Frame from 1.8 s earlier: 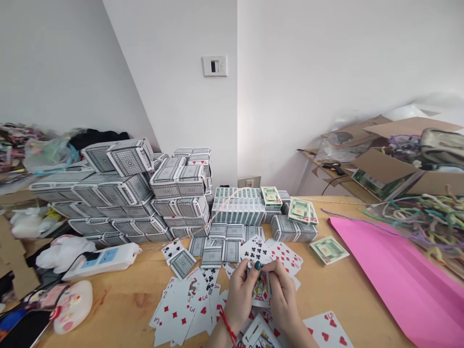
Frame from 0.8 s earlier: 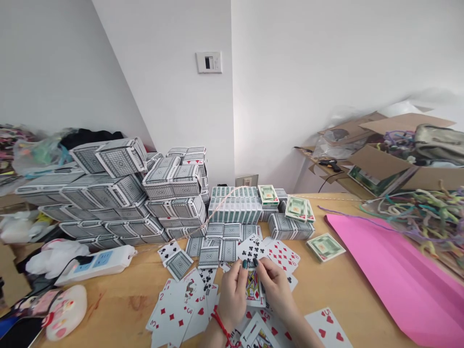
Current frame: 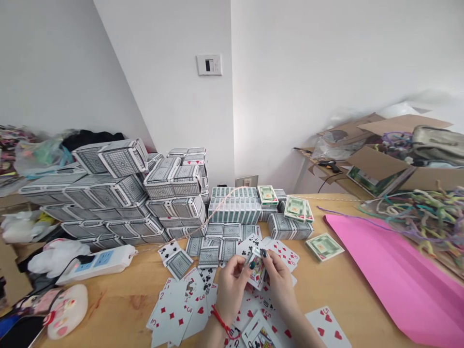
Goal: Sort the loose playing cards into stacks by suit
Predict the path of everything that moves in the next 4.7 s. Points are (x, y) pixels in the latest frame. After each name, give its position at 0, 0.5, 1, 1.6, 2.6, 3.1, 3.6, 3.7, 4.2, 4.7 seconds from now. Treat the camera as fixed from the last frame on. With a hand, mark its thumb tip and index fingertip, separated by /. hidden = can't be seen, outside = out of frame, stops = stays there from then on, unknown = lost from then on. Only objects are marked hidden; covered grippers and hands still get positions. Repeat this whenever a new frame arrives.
folded face cards with grey patterned backs: (256, 270) (252, 266) (252, 266) (248, 266) (245, 278) (252, 265) (253, 269) (253, 270) (253, 271) (255, 275)
left hand: (251, 265)/(249, 272) (251, 266)/(247, 267) (249, 265)/(245, 259) (241, 259)/(240, 253) (240, 259)/(238, 253) (243, 261)/(245, 256) (245, 264)/(249, 264) (245, 264)/(249, 265) (242, 264)/(246, 262) (243, 269)/(250, 263)
right hand: (264, 255)/(263, 265) (263, 256)/(260, 254) (263, 255)/(256, 254) (260, 258)/(255, 260) (251, 267)/(249, 272) (262, 256)/(261, 263) (262, 259)/(261, 260) (263, 259)/(261, 259) (261, 261)/(259, 259) (260, 262)/(258, 263)

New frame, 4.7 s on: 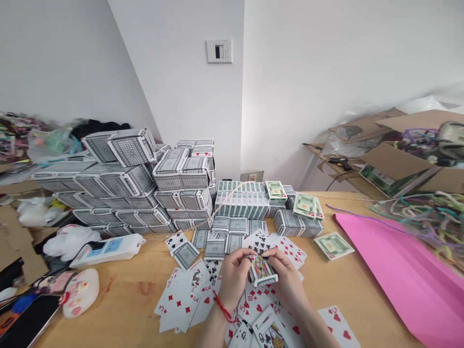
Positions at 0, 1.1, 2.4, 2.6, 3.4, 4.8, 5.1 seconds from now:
folded face cards with grey patterned backs: (262, 270) (253, 275) (255, 267) (256, 266) (254, 268) (264, 266) (265, 267)
left hand: (249, 263)/(256, 258) (248, 267)/(254, 264) (257, 256)/(255, 260) (255, 255)/(254, 261) (251, 253)/(249, 265) (255, 258)/(259, 252) (254, 258)/(255, 254)
right hand: (267, 258)/(265, 258) (260, 260)/(263, 274) (264, 258)/(260, 266) (264, 259)/(259, 264) (261, 256)/(258, 262) (267, 252)/(259, 258) (268, 250)/(254, 259)

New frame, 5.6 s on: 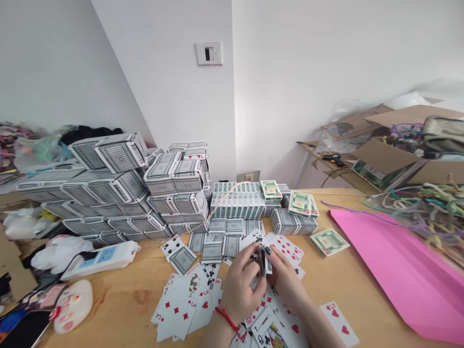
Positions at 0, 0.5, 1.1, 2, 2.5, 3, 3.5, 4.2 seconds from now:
left hand: (259, 274)/(266, 275) (253, 271)/(258, 244) (249, 268)/(258, 246) (253, 269)/(261, 249) (254, 271)/(261, 248) (251, 256)/(257, 256) (254, 263)/(258, 255) (261, 275)/(255, 248)
right hand: (267, 252)/(263, 254) (268, 250)/(264, 239) (263, 253)/(266, 239) (260, 258)/(259, 246) (261, 258)/(261, 244) (253, 272)/(263, 243) (252, 272)/(263, 239) (265, 264)/(260, 242)

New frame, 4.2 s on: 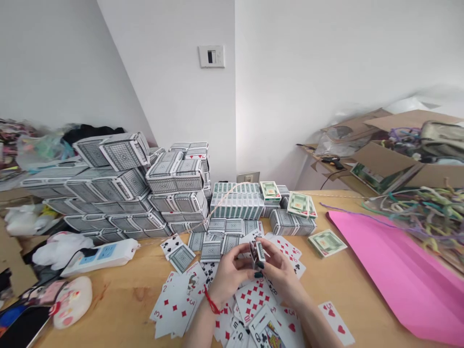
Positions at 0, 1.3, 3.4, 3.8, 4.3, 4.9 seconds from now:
folded face cards with grey patterned backs: (257, 256) (254, 258) (252, 254) (255, 264) (259, 269) (267, 259)
left hand: (260, 274)/(253, 247) (250, 272)/(254, 248) unknown
right hand: (263, 262)/(259, 242) (262, 253)/(255, 254) (261, 253)/(260, 259) (263, 253)/(265, 270) (268, 252)/(271, 274) (279, 245)/(271, 254)

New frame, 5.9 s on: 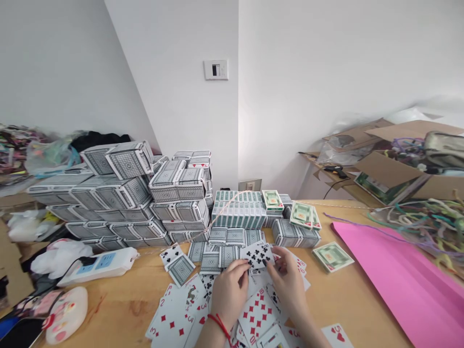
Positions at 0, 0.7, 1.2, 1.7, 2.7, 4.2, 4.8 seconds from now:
eight of clubs paired with a black seven: (257, 255) (252, 258) (249, 259) (252, 260) (255, 261) (255, 269) (258, 272)
left hand: (245, 273)/(255, 268) (240, 265)/(239, 271) (240, 265)/(239, 273) (239, 269)/(242, 273) (245, 265)/(246, 269) (247, 265)/(239, 280) (246, 267)/(253, 271)
right hand: (270, 262)/(273, 250) (273, 262)/(272, 254) (260, 270)/(264, 252) (265, 266)/(272, 246) (270, 262)/(268, 261) (264, 266)/(274, 281) (266, 267)/(274, 281)

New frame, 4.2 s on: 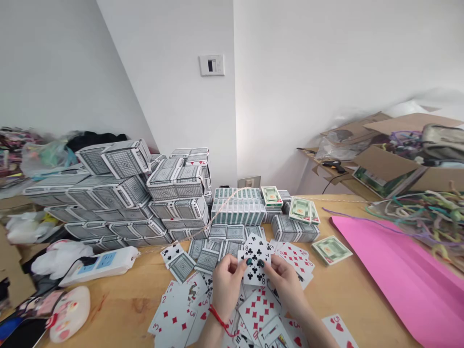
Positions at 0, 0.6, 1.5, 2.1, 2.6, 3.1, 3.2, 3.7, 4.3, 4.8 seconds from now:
eight of clubs paired with a black seven: (254, 264) (257, 265) (255, 266) (256, 269) (253, 269) (259, 272) (257, 270) (258, 273) stops
left hand: (247, 261)/(240, 275) (246, 262)/(253, 266) (249, 263)/(251, 266) (244, 263)/(243, 275) (243, 262)/(245, 270) (250, 272)/(253, 277) (248, 270)/(251, 275) (244, 265)/(244, 274) (249, 268)/(252, 273) (248, 266)/(250, 257)
right hand: (264, 261)/(273, 275) (266, 262)/(274, 275) (263, 262)/(275, 277) (260, 265)/(272, 279) (262, 263)/(267, 278) (261, 267)/(262, 278) (263, 266)/(264, 278) (265, 263)/(259, 268) (263, 262)/(269, 282) (265, 265)/(261, 260)

